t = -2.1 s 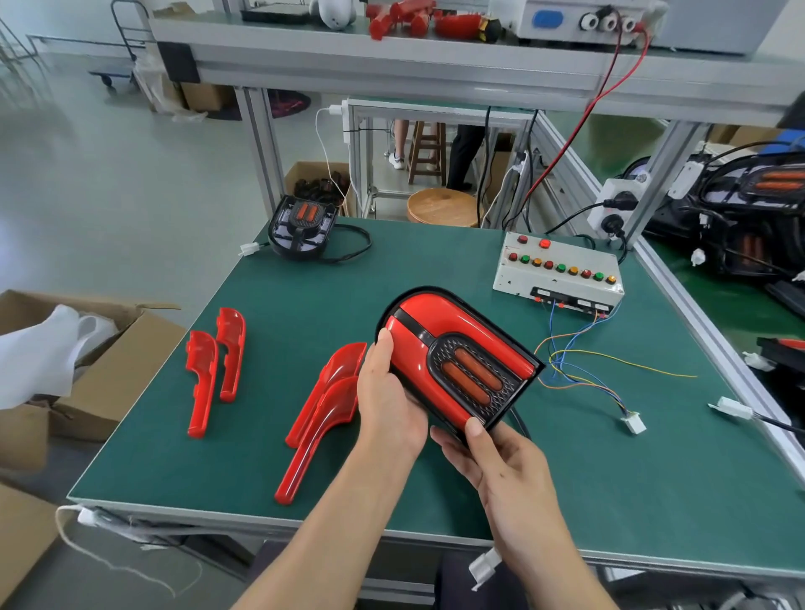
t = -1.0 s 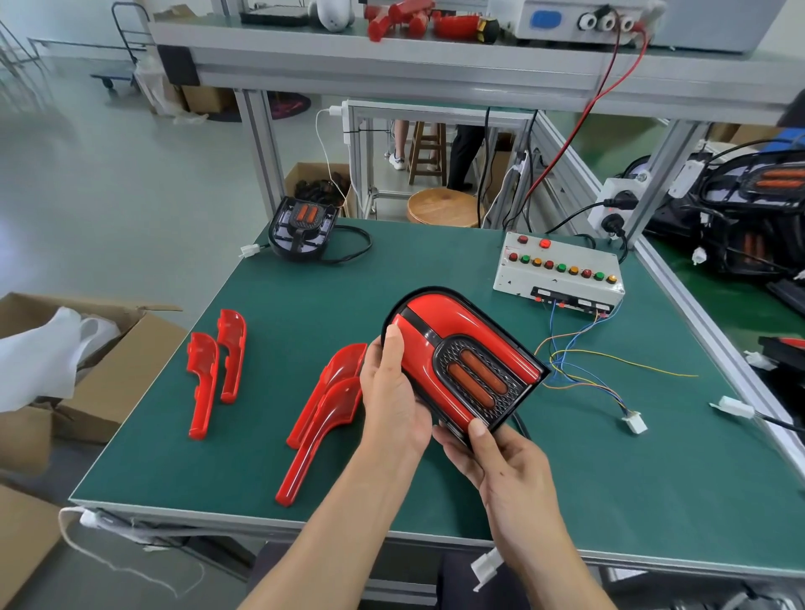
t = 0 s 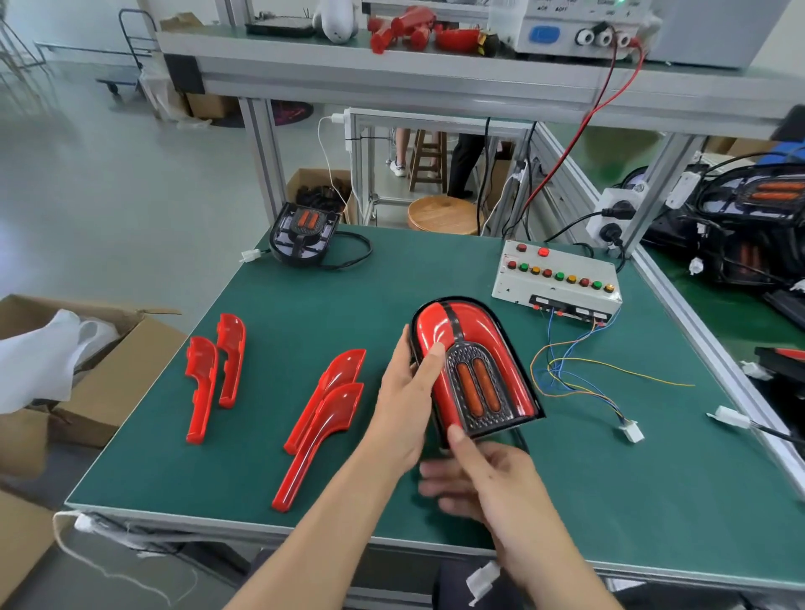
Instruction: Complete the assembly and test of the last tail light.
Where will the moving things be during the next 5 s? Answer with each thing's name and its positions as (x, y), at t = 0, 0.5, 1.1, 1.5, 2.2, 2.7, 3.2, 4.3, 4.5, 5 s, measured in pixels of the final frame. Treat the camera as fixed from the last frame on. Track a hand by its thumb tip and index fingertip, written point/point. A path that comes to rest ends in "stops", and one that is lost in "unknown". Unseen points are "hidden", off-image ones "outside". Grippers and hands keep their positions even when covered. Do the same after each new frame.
red tail light with black cable: (473, 370) (471, 421) (483, 390) (482, 393) (482, 401) (485, 407) stops
left hand: (446, 344)/(443, 324) (471, 366)/(483, 337) (406, 330)/(433, 347) (449, 342)/(449, 350) (450, 346)/(451, 359) (461, 354)/(453, 362) (450, 349)/(451, 358) (450, 362)/(448, 368) (450, 362)/(449, 369) (451, 354)/(453, 365)
right hand: (447, 431)/(433, 462) (500, 307)/(495, 311) (535, 319)/(512, 359) (548, 336)/(506, 354) (538, 342)/(504, 360) (548, 349)/(509, 367) (539, 347)/(508, 374) (515, 371)/(508, 380) (516, 371)/(506, 384) (543, 356)/(504, 372)

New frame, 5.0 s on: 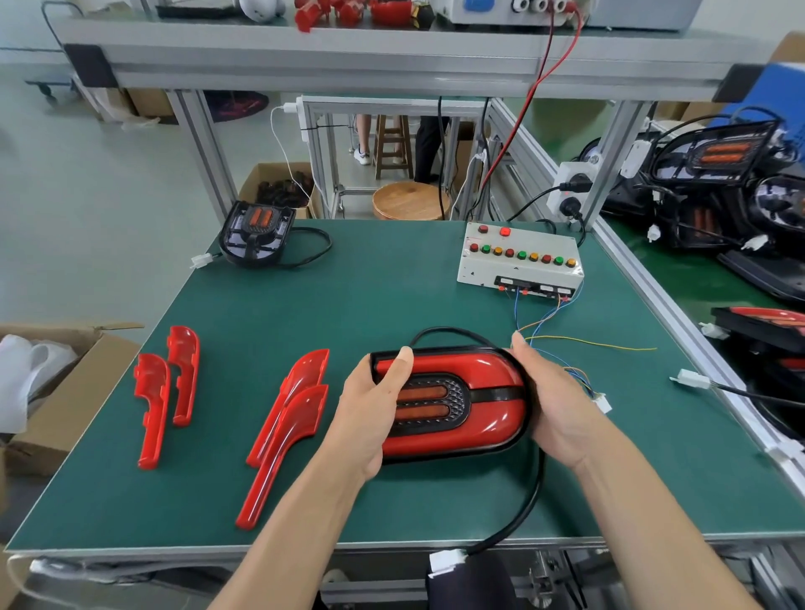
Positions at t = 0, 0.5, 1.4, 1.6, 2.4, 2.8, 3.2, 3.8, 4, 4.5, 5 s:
red tail light with black cable: (449, 402) (446, 396) (441, 400) (443, 393) (416, 390) (431, 398) (434, 408) (438, 418) (448, 420) (430, 403) (440, 413)
white test connector with coloured wires: (602, 402) (602, 402) (602, 402) (602, 402) (602, 402) (602, 402) (602, 402) (602, 402) (602, 402) (604, 401) (625, 389)
left hand: (412, 346)/(418, 357) (390, 346)/(409, 358) (381, 350)/(402, 364) (379, 350)/(408, 357) (348, 375)/(358, 368) (384, 379)/(388, 382) (370, 401)/(389, 392) (391, 426)/(385, 439) (449, 378)/(440, 376) (586, 390)/(602, 388) (607, 387)/(624, 387)
right hand: (504, 339)/(468, 359) (496, 354)/(470, 348) (476, 359)/(464, 350) (492, 355)/(472, 354) (524, 552)/(511, 552) (550, 540)/(537, 544) (628, 445)/(598, 435) (677, 373)/(647, 381) (680, 371)/(665, 360) (651, 403)/(638, 429) (641, 402)/(635, 422)

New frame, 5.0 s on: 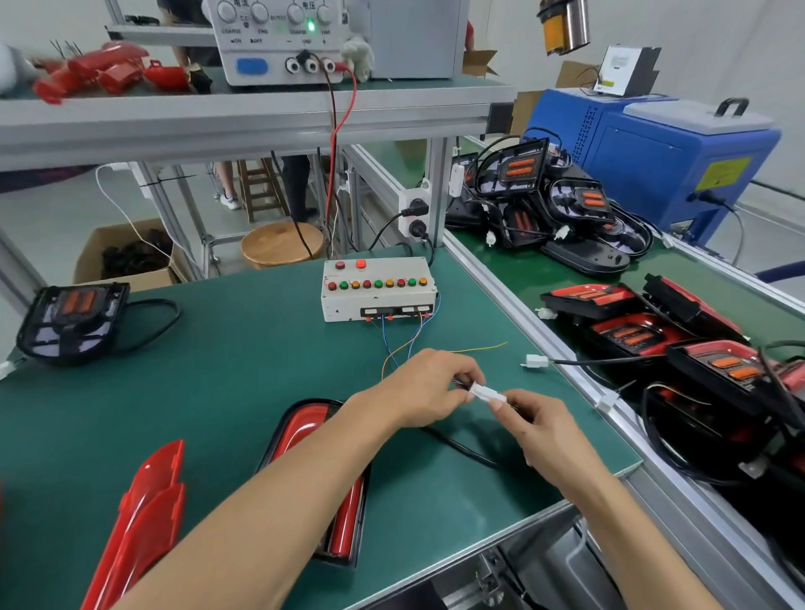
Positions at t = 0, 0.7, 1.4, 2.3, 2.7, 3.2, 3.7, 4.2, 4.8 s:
red tail light with black cable: (314, 472) (328, 484) (329, 485) (322, 480) (317, 481) (317, 481) (307, 481) stops
left hand: (466, 393)/(478, 388) (463, 397)/(474, 386) (476, 401)/(471, 394) (475, 411)/(468, 403) (487, 406)/(459, 387) (407, 305)/(393, 329) (320, 313)/(328, 288) (319, 318)/(333, 285) (318, 316)/(335, 283)
right hand: (493, 399)/(492, 418) (487, 399)/(488, 420) (484, 398)/(491, 433) (480, 403)/(497, 433) (476, 439)/(473, 425) (371, 480)/(370, 470) (366, 482)/(356, 506) (360, 497)/(355, 526) (361, 498)/(350, 522)

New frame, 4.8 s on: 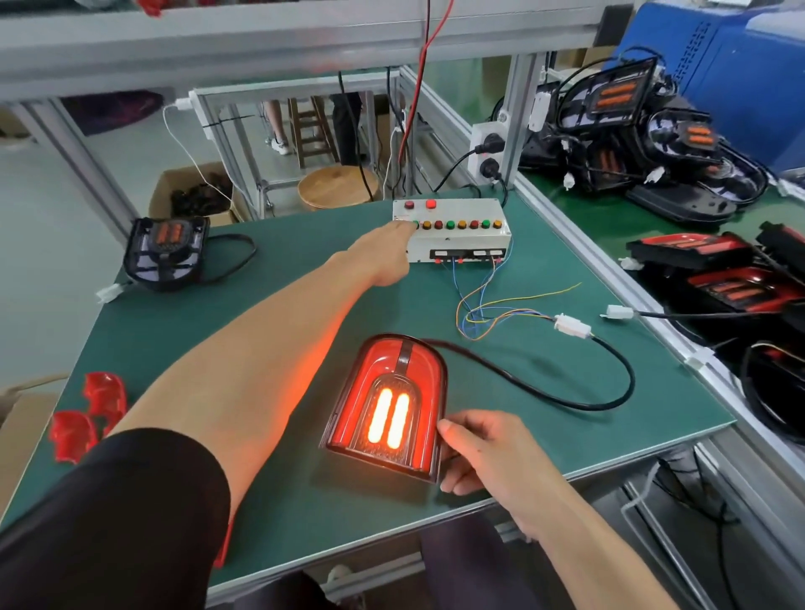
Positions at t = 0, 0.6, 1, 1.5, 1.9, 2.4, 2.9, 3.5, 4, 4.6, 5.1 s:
red tail light with black cable: (390, 406) (390, 405) (390, 403) (390, 405) (391, 405) (392, 405) (392, 403) (393, 404) (391, 405) (407, 421) (407, 421)
left hand: (391, 255)/(407, 223) (400, 253)/(432, 220) (399, 258)/(427, 224) (399, 252)/(428, 223) (400, 248)/(431, 223) (447, 249)/(475, 216) (442, 239)/(483, 216) (441, 245)/(484, 215) (447, 247)/(491, 211) (528, 310)/(536, 283) (560, 329)/(560, 318)
right hand: (441, 426)/(431, 446) (441, 425)/(429, 440) (439, 424)/(429, 442) (442, 424)/(431, 441) (439, 425)/(428, 440) (440, 424)/(429, 439) (442, 427)/(430, 440) (439, 426)/(431, 443) (441, 423)/(430, 437) (583, 332)/(594, 326) (562, 324)/(575, 338)

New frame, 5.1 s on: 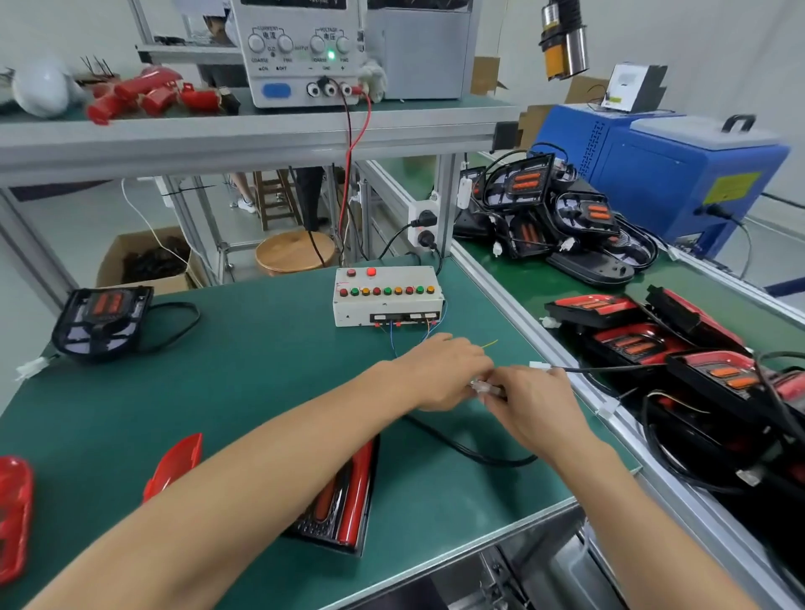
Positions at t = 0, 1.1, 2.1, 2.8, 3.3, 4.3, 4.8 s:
red tail light with black cable: (337, 497) (337, 497) (317, 479) (309, 498) (315, 496) (312, 488) (382, 424)
white test connector with coloured wires: (479, 385) (473, 407) stops
left hand: (480, 388)/(481, 377) (457, 401)/(468, 399) (294, 448)/(264, 492) (238, 446)/(289, 462) (243, 467)/(239, 522) (255, 463)/(294, 499) unknown
right hand: (481, 383)/(494, 396) (489, 427)/(506, 430) (384, 592)/(403, 547) (245, 428)/(256, 443) (248, 442)/(294, 436) (347, 487)/(367, 520) unknown

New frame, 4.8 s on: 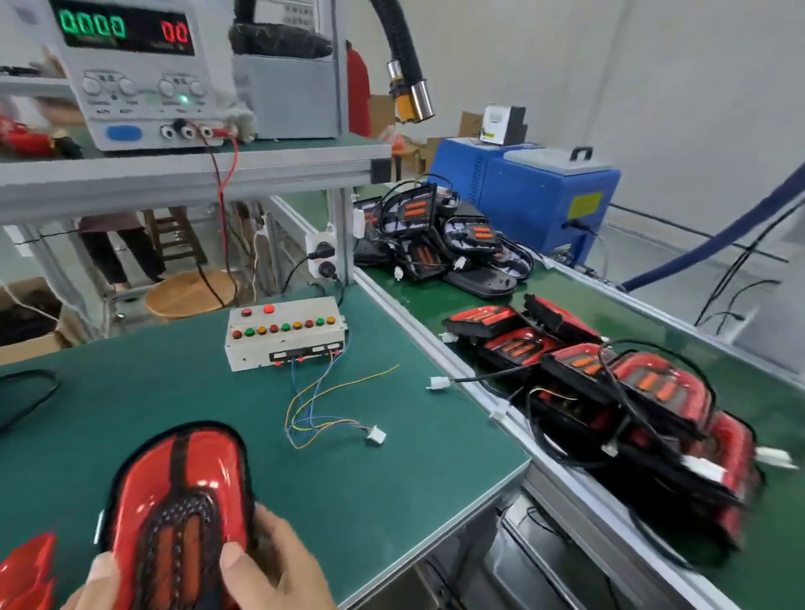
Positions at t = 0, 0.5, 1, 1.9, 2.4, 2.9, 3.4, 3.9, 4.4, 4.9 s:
red tail light with black cable: (273, 472) (341, 388) (406, 308) (580, 309) (579, 324) (583, 325) (583, 325) hidden hidden hidden

